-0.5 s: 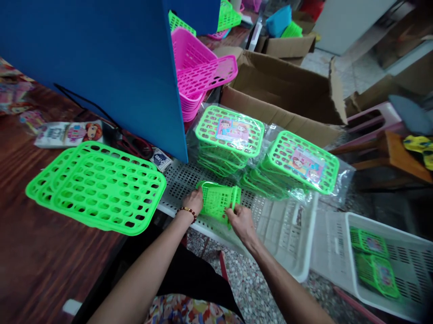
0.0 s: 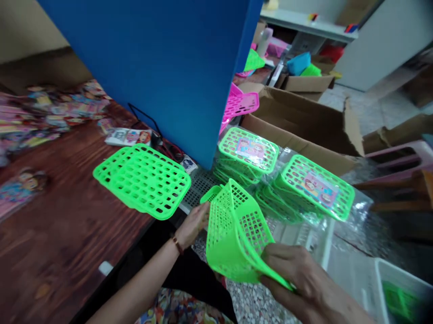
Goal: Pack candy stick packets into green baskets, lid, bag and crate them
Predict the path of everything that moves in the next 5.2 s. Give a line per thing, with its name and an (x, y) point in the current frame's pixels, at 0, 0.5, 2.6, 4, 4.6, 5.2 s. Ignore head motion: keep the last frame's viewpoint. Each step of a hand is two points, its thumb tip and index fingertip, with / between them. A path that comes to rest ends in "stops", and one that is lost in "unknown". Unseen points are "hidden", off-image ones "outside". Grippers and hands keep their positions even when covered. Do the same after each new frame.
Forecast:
green plastic basket with handles: (237, 232) hidden outside stops
stack of candy stick packets: hidden hidden outside (39, 258) (39, 244) (31, 235)

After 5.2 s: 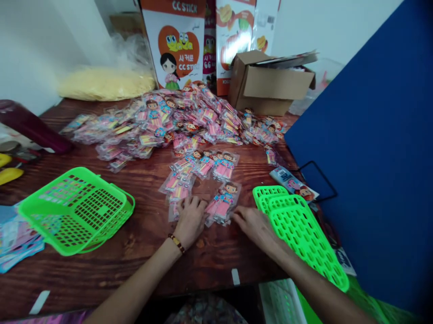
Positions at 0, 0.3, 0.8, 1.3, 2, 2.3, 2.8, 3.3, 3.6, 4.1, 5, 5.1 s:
stack of candy stick packets: (222, 205) (223, 210) (222, 215) (216, 216) (221, 167) (223, 173) (217, 187) (220, 187) (220, 190) (225, 193) (220, 205) (215, 201)
left hand: (208, 213)/(208, 208) (214, 217)/(215, 211) (201, 206)/(202, 194) (175, 203)/(182, 190) (209, 180)/(214, 176) (202, 179)/(209, 174) (201, 192)/(203, 188) (205, 191)/(205, 188) (198, 182)/(200, 184) (214, 191)/(214, 194) (193, 184)/(194, 177) (194, 185)/(197, 176)
right hand: (233, 212)/(232, 215) (233, 205)/(218, 197) (231, 209)/(221, 200) (226, 216)/(222, 210) (229, 166)/(221, 166) (225, 183)/(225, 179) (225, 196)/(216, 186) (233, 201)/(231, 201) (232, 194)/(229, 196) (237, 196)/(234, 197) (226, 202)/(224, 197) (222, 200)/(220, 196)

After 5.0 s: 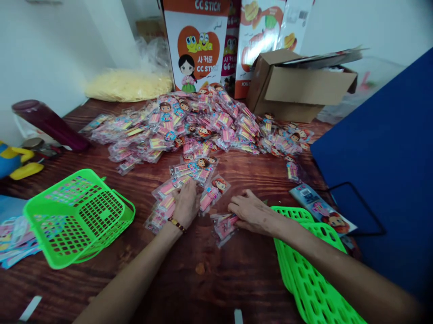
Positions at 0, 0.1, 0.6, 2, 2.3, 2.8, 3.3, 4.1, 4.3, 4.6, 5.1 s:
stack of candy stick packets: (226, 225) (221, 220) (207, 222) (180, 273) (181, 272) (182, 269) stops
left hand: (198, 195)/(200, 187) (199, 196)/(203, 187) (183, 218)/(190, 202) (160, 281)/(168, 272) (161, 281)/(169, 273) (164, 279)/(169, 274) stops
right hand: (234, 221)/(232, 215) (229, 219)/(227, 213) (215, 227)/(209, 214) (194, 193)/(185, 183) (207, 209)/(207, 197) (221, 190)/(224, 186) (217, 197)/(219, 189) (213, 213)/(206, 203) (212, 215)/(207, 201) (213, 215)/(207, 199) (219, 194)/(220, 188)

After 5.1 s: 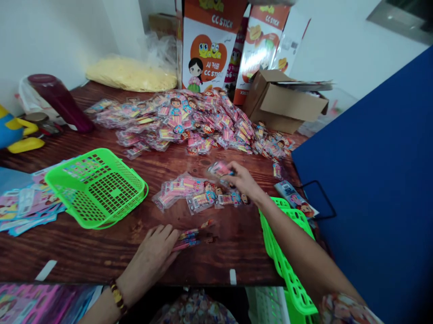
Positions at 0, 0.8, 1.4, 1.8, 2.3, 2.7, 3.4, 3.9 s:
right hand: (223, 180)/(224, 176) (216, 207)/(208, 194) (201, 195)/(196, 177) (201, 192)/(198, 183) (193, 198)/(184, 181) (194, 202)/(188, 195) (189, 202)/(183, 192) (179, 196)/(172, 187)

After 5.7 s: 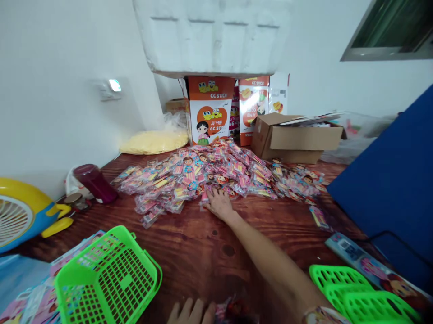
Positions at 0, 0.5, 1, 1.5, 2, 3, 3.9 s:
stack of candy stick packets: hidden hidden (225, 323) outside stops
right hand: (204, 205)/(207, 190) (223, 178)/(219, 174) (231, 214)/(227, 210) (239, 227)/(239, 221) (242, 244)/(250, 246) (273, 261)/(259, 251) (274, 253)/(262, 245)

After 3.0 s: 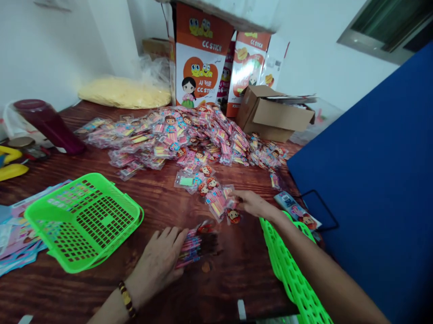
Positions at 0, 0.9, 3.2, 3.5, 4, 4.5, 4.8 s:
left hand: (176, 261)/(188, 232) (177, 262)/(187, 232) (180, 263)/(188, 231) (181, 264)/(189, 231) (183, 263)/(189, 231) (182, 268)/(188, 235) (183, 264)/(185, 236)
right hand: (236, 205)/(227, 199) (238, 200)/(230, 195) (180, 203)/(176, 191) (206, 177)/(198, 176) (205, 194)/(201, 182) (181, 227)/(179, 222) (187, 251)/(181, 229)

